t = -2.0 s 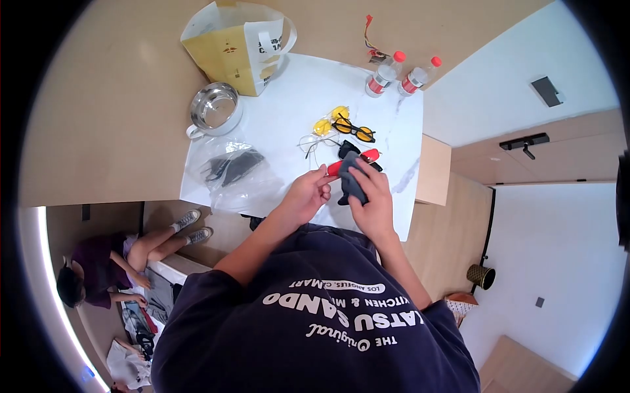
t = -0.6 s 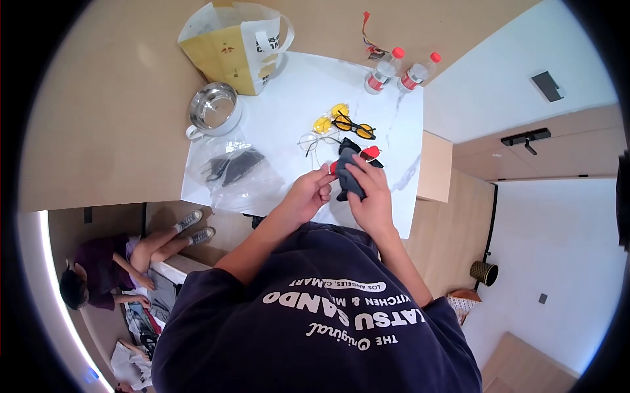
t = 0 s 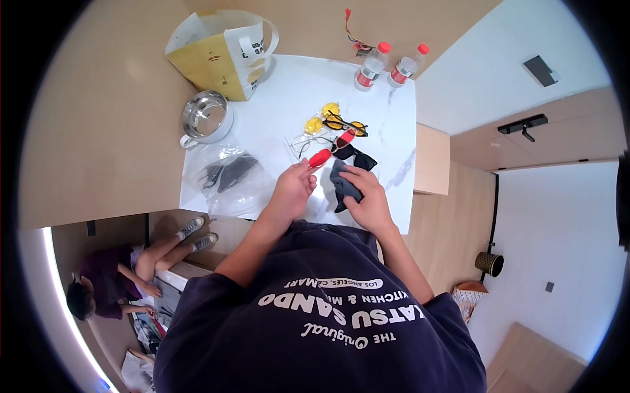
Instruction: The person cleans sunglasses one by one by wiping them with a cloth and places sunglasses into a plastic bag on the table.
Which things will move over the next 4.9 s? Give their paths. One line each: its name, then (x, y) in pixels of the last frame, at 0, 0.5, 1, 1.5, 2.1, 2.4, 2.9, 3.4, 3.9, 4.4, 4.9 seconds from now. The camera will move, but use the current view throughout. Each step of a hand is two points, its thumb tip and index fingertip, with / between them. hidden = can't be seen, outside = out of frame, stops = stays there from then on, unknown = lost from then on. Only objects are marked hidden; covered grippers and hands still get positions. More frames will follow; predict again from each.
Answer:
red-lens sunglasses: (333, 149) (341, 168) (359, 195) (371, 225) (387, 233) (389, 224) (345, 215) (260, 186) (282, 166) stops
dark gray cleaning cloth: (345, 186) (355, 199) (359, 198) (359, 198) (359, 198) (359, 198) (359, 198) (359, 198) (359, 198) (359, 198) (363, 193)
clear plastic bag with dark items: (228, 177) (228, 177) (228, 177) (228, 177) (228, 177) (228, 177) (228, 177) (230, 187) (255, 194) (268, 193) (268, 196)
left hand: (304, 158)/(308, 164) (311, 170)/(314, 174) (336, 191)/(336, 194) (358, 230)/(360, 227) (376, 243)/(379, 239) (378, 232)/(382, 226) (243, 221)/(237, 209) (253, 218)/(247, 210) (309, 203)/(306, 201) (332, 184)/(325, 180) (358, 198)/(354, 194)
right hand: (350, 198)/(342, 176) (360, 193)/(365, 180) (402, 184)/(388, 182) (414, 215)/(401, 215) (429, 229)/(419, 232) (427, 224)/(425, 225) (377, 212)/(375, 215) (272, 196)/(271, 199) (310, 193)/(299, 178) (414, 171)/(409, 166) (402, 150)/(398, 147)

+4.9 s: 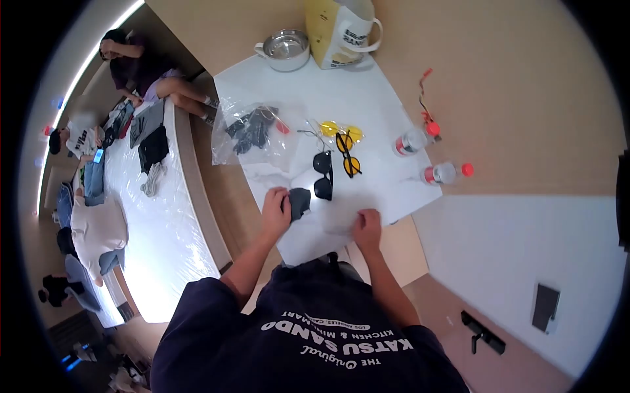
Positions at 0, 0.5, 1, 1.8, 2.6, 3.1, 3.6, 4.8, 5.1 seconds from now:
dark gray cleaning cloth: (296, 203) (304, 203) (318, 210) (318, 210) (319, 211) (334, 223) stops
clear plastic bag with dark items: (254, 133) (254, 133) (254, 133) (270, 141) (266, 148) stops
black sunglasses: (324, 175) (324, 175) (324, 175) (324, 175) (324, 175) (330, 174) (358, 188) (340, 214) (355, 203)
left hand: (286, 199)/(287, 194) (294, 200)/(294, 193) (309, 177)/(289, 162) (282, 166)/(280, 151) (301, 204)/(293, 197) (322, 221)/(319, 218) (336, 204)/(337, 200) (312, 210)/(312, 207) (277, 173)/(244, 170)
right hand: (360, 218)/(360, 213) (376, 198)/(377, 192) (377, 199)/(377, 194) (377, 200)/(379, 195) (378, 199)/(380, 195) (332, 178)/(340, 174) (356, 197)/(355, 194) (361, 210)/(353, 202) (365, 203)/(362, 198)

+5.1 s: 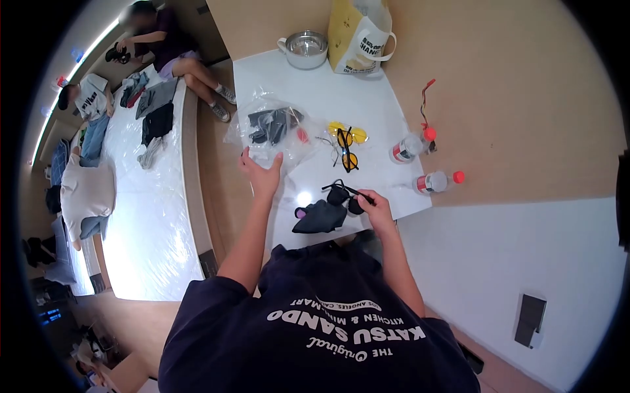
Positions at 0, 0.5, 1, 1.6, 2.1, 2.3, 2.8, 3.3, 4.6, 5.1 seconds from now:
red-lens sunglasses: (299, 128) (299, 128) (298, 141) (299, 149) (285, 134) (270, 114) hidden hidden hidden hidden
clear plastic bag with dark items: (272, 129) (282, 117) (290, 126) (296, 136) (281, 125) (274, 111) (283, 123) (281, 107) (285, 124) (285, 124)
black sunglasses: (348, 198) (346, 202) (355, 187) (353, 186) (351, 186) (351, 186) (351, 186) (351, 186) (351, 186) (337, 202)
left hand: (278, 155)/(248, 147) (293, 155)/(280, 116) (278, 105)/(282, 103) (294, 106)/(293, 107) (255, 135)/(265, 118) (238, 117)/(252, 98) (267, 135)/(257, 103) (258, 126)/(254, 97) (289, 153)/(291, 131) (318, 199)/(321, 180)
right hand: (358, 197)/(355, 192) (359, 201)/(355, 198) (366, 198)/(369, 193) (323, 167)/(319, 147) (308, 112)/(294, 104) (303, 92)/(289, 83) (308, 130)/(299, 100) (305, 113)/(295, 77) (370, 199)/(372, 190) (359, 204)/(355, 200)

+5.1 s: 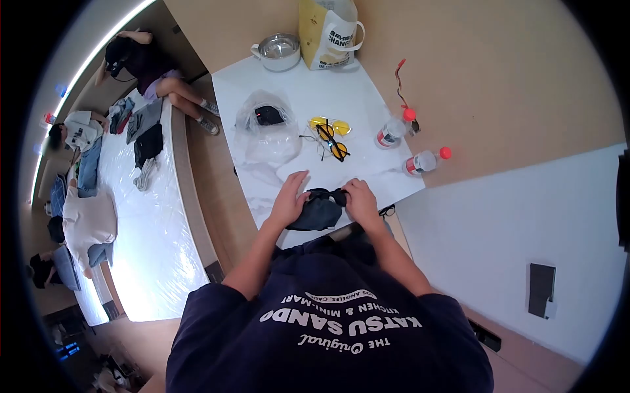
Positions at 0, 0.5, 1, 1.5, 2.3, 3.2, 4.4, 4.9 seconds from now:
dark gray cleaning cloth: (315, 214) (315, 214) (315, 214) (315, 214) (315, 214) (326, 187) (313, 177) (310, 185)
black sunglasses: (328, 196) (326, 189) (321, 183) (299, 167) (278, 161) (285, 181) (298, 187) (311, 193)
left hand: (307, 194)/(307, 175) (305, 186)/(309, 180) (287, 166)/(292, 163) (264, 163)/(267, 160) (240, 163)/(243, 160) (256, 186)/(261, 180) (270, 189)/(274, 184) (284, 190)/(288, 186)
right hand: (349, 194)/(345, 190) (345, 185)/(344, 180) (339, 176)/(342, 171) (350, 149)/(362, 132) (311, 196)/(312, 178) (320, 190)/(323, 171) (321, 189)/(316, 170) (320, 201)/(314, 185)

